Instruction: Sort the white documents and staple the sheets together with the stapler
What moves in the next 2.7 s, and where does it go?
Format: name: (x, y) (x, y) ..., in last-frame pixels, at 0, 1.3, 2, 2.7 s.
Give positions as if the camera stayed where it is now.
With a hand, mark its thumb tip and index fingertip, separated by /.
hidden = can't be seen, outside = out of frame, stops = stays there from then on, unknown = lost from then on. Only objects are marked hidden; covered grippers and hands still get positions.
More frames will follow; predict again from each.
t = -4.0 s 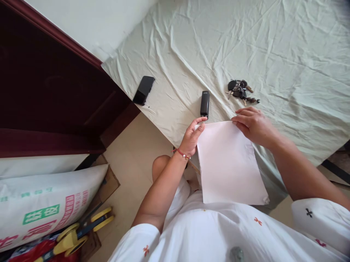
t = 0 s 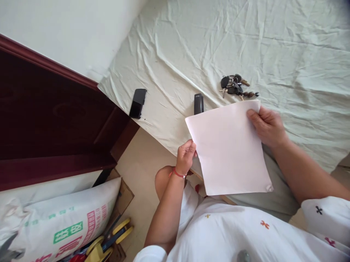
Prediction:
stack of white paper documents: (230, 149) (217, 137) stops
left hand: (193, 142)/(195, 151) (184, 139)/(185, 150) (184, 139)/(185, 151) (183, 140)/(186, 147)
right hand: (246, 112)/(242, 117) (233, 123)/(241, 130) (236, 120)/(236, 123) (237, 120)/(238, 124)

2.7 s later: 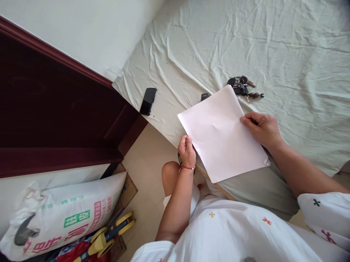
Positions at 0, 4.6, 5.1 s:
stack of white paper documents: (223, 135) (238, 133) (236, 131)

